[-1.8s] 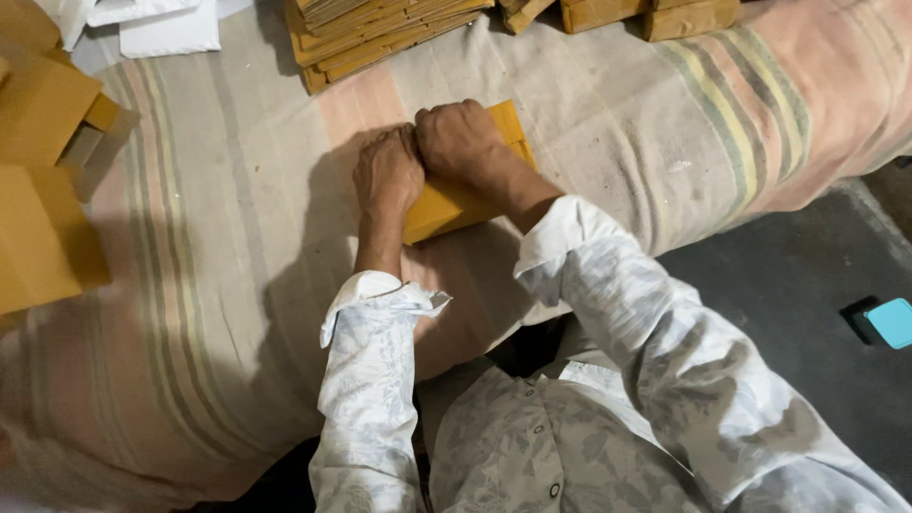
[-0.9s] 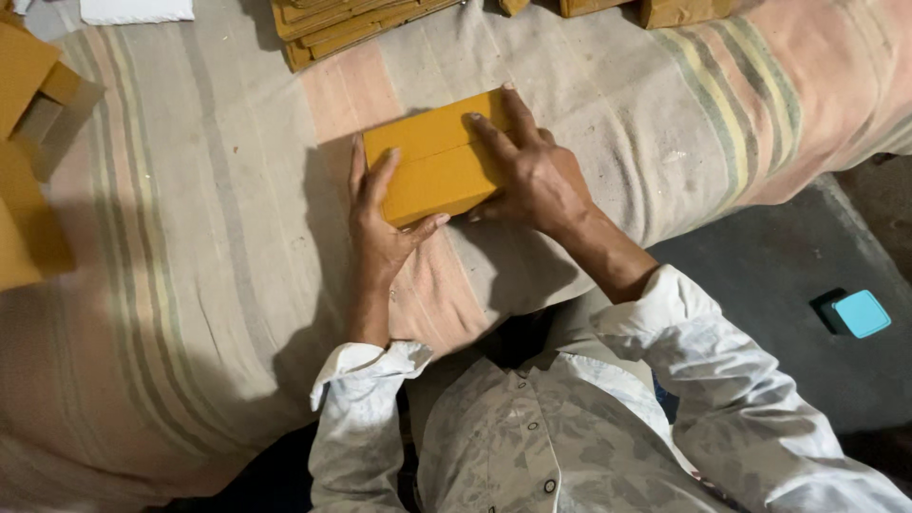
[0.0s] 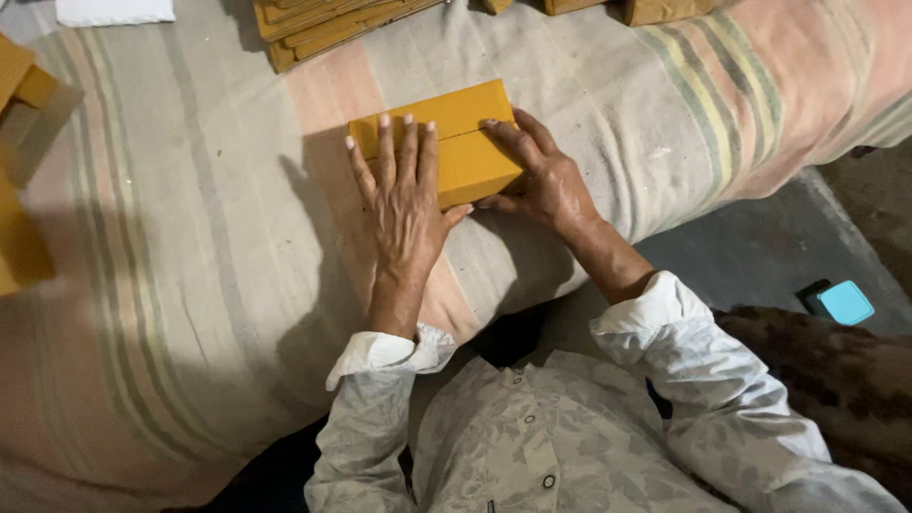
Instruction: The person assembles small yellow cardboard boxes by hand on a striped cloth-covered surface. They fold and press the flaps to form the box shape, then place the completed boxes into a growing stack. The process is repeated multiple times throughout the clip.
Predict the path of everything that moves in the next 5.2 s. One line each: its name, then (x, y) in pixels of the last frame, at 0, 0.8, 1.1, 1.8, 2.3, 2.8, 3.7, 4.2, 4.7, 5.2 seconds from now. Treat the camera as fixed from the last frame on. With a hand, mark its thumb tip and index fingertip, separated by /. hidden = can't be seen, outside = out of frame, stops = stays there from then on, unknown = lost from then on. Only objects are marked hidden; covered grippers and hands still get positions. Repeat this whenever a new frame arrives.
small yellow cardboard box: (439, 150) (435, 153) (437, 165) (446, 177) (452, 190) (450, 192) (453, 198) (456, 194) (440, 195) (466, 198)
left hand: (467, 211)/(426, 120) (371, 137)/(376, 143) (401, 174)/(372, 137) (432, 276)/(368, 205) (421, 242)/(430, 219) (422, 205)/(362, 166) (372, 197)/(357, 170) (468, 157)/(441, 141) (421, 168)/(401, 159) (450, 162)/(421, 163)
right hand: (486, 207)/(488, 121) (489, 120)/(493, 111) (499, 153)/(504, 108) (495, 216)/(508, 158) (502, 226)/(515, 173) (492, 189)/(526, 121) (425, 203)/(436, 145) (485, 181)/(502, 132) (434, 155)/(468, 118) (463, 164)/(498, 132)

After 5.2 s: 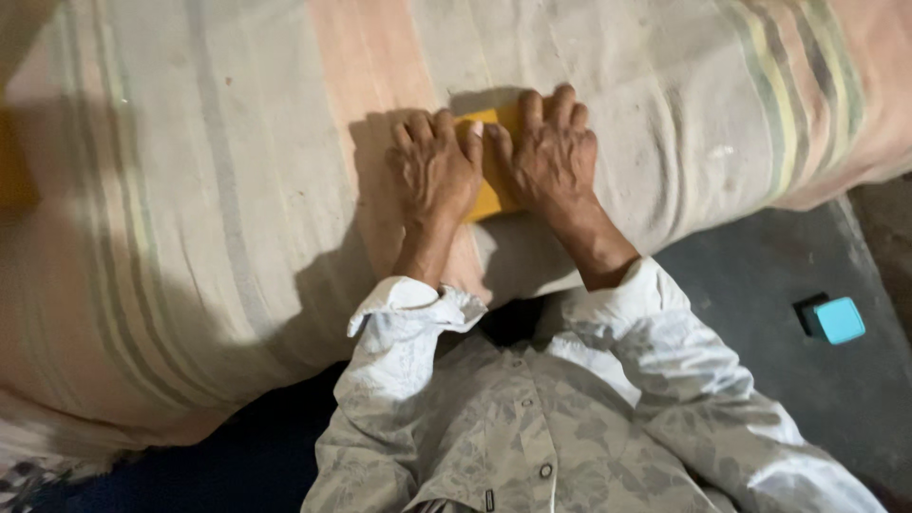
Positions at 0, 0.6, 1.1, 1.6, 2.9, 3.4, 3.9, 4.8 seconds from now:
small yellow cardboard box: (487, 165) (484, 201) (479, 202) (478, 189) (475, 175) (472, 166) stops
left hand: (477, 124)/(445, 120) (459, 169)/(437, 158) (471, 172)/(451, 139) (464, 156)/(440, 115) (448, 155)/(445, 113) (464, 235)/(440, 143) (468, 224)/(457, 138) (483, 102)/(465, 114)
right hand: (490, 128)/(533, 97) (484, 184)/(531, 133) (485, 159)/(509, 135) (470, 152)/(498, 101) (476, 167)/(500, 104) (474, 229)/(460, 121) (477, 210)/(469, 119) (492, 168)/(509, 107)

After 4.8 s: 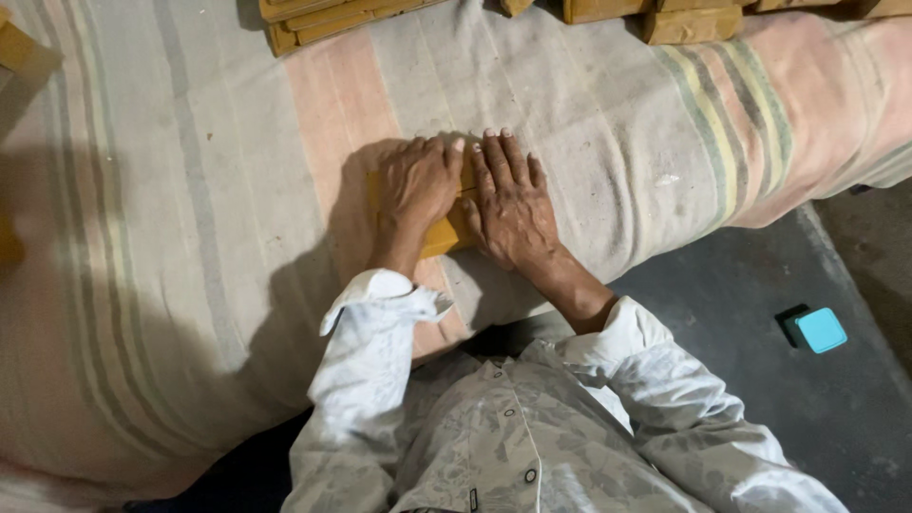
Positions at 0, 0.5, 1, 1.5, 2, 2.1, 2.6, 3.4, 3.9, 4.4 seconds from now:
small yellow cardboard box: (449, 202) (441, 201) (442, 202) (453, 197) (467, 191) (466, 188) (459, 190) (460, 194) (468, 189) (476, 188)
left hand: (456, 142)/(440, 153) (392, 166)/(380, 163) (393, 168)/(383, 175) (456, 216)/(404, 157) (472, 252)/(430, 168) (486, 245)/(434, 165) (463, 203)/(433, 165) (448, 159)/(426, 161) (429, 166)/(412, 146) (443, 154)/(416, 147)
right hand: (467, 202)/(480, 146) (436, 183)/(437, 132) (447, 156)/(466, 155) (469, 253)/(481, 140) (509, 236)/(489, 138) (507, 235)/(495, 135) (507, 207)/(507, 148) (503, 195)/(522, 140) (416, 149)/(416, 143) (489, 223)/(513, 129)

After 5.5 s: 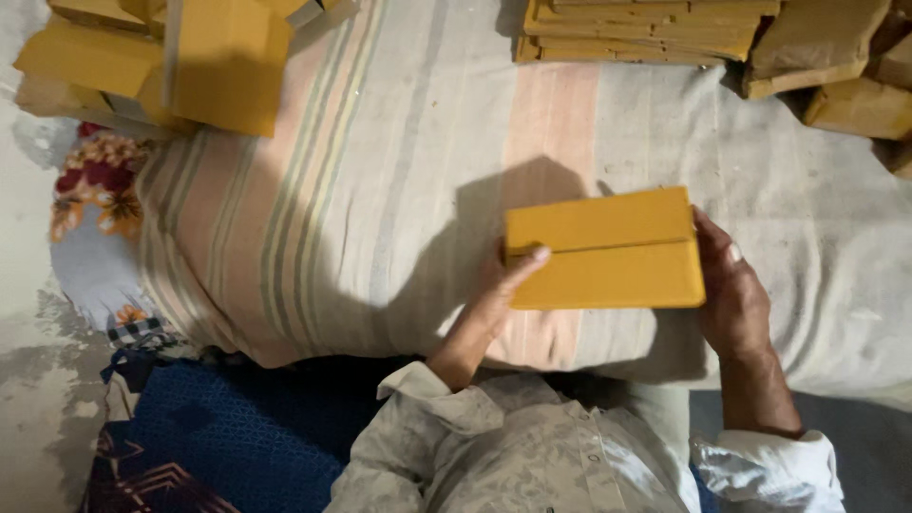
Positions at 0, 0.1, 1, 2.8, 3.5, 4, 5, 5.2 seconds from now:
small yellow cardboard box: (604, 251) (545, 198) outside hidden hidden hidden hidden hidden
small yellow cardboard box: hidden hidden hidden outside (643, 219) (598, 204) stops
left hand: (544, 254)/(546, 234) (483, 223)/(476, 205) (540, 155)/(541, 155) (586, 136)/(592, 151) (514, 191)/(524, 181) (507, 186)/(509, 164) (541, 204)/(536, 168) (548, 201)/(544, 177)
right hand: (715, 250)/(685, 217) (691, 248)/(681, 220) (603, 290)/(614, 271) outside (750, 274)/(750, 255) (711, 226)/(731, 179) (640, 236)/(679, 200) (633, 228)/(655, 211)

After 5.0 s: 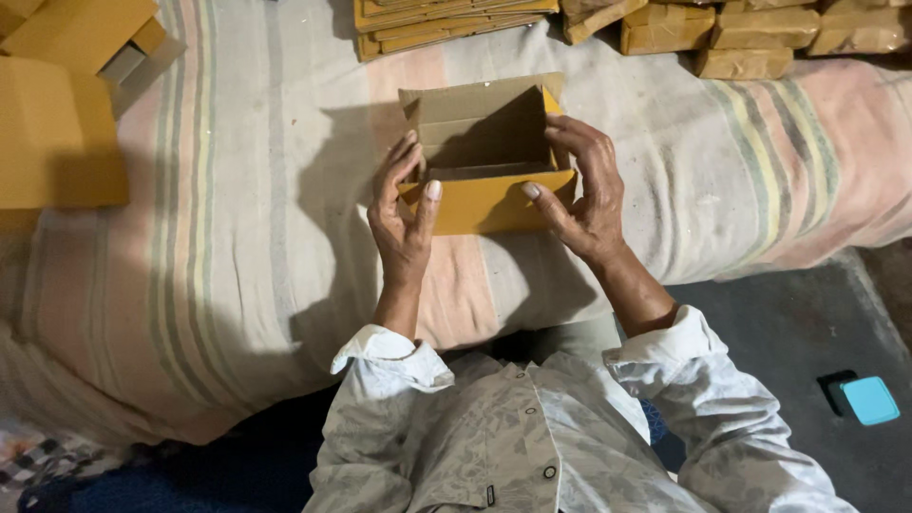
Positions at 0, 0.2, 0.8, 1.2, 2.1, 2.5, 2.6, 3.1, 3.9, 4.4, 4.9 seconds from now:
small yellow cardboard box: (484, 160) (488, 162) (489, 164) (486, 171) (467, 130) (481, 144) (482, 143) (493, 142) (485, 146) stops
left hand: (434, 182)/(418, 150) (440, 178)/(430, 157) (447, 167)/(415, 100) (450, 190)/(442, 143) (416, 109)/(401, 89) (428, 120)/(397, 107) (438, 113)/(406, 87) (486, 99)/(466, 71) (437, 110)/(418, 97) (430, 107)/(423, 103) (452, 97)/(447, 93)
right hand: (528, 184)/(548, 142) (522, 179)/(534, 158) (565, 161)/(576, 91) (400, 180)/(421, 121) (527, 97)/(540, 53) (517, 107)/(538, 68) (516, 106)/(538, 65) (523, 108)/(538, 69) (489, 94)/(504, 59) (440, 107)/(461, 92) (485, 84)/(507, 87)

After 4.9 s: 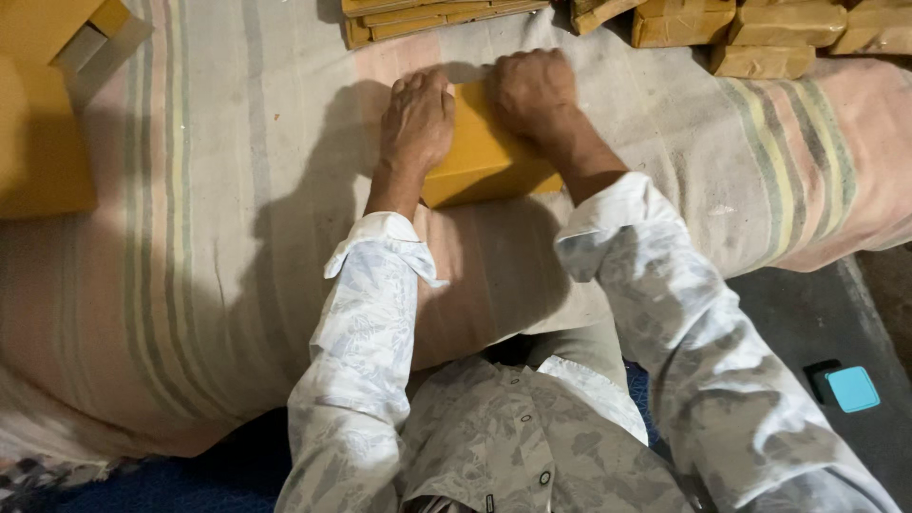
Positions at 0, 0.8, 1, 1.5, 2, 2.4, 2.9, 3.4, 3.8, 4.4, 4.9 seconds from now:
left hand: (448, 87)/(442, 82) (460, 91)/(451, 82) (508, 77)/(498, 76) (439, 76)/(422, 83) (498, 83)/(492, 78) (485, 188)/(473, 96) (466, 196)/(454, 100) (474, 170)/(470, 97) (471, 155)/(464, 104) (495, 122)/(474, 85) (478, 92)/(470, 96)
right hand: (483, 73)/(506, 77) (501, 103)/(517, 57) (507, 106)/(522, 59) (508, 103)/(529, 54) (514, 108)/(540, 59) (498, 110)/(525, 52) (499, 174)/(516, 84) (501, 165)/(499, 103) (511, 160)/(506, 107) (513, 164)/(511, 110) (460, 62)/(481, 82)

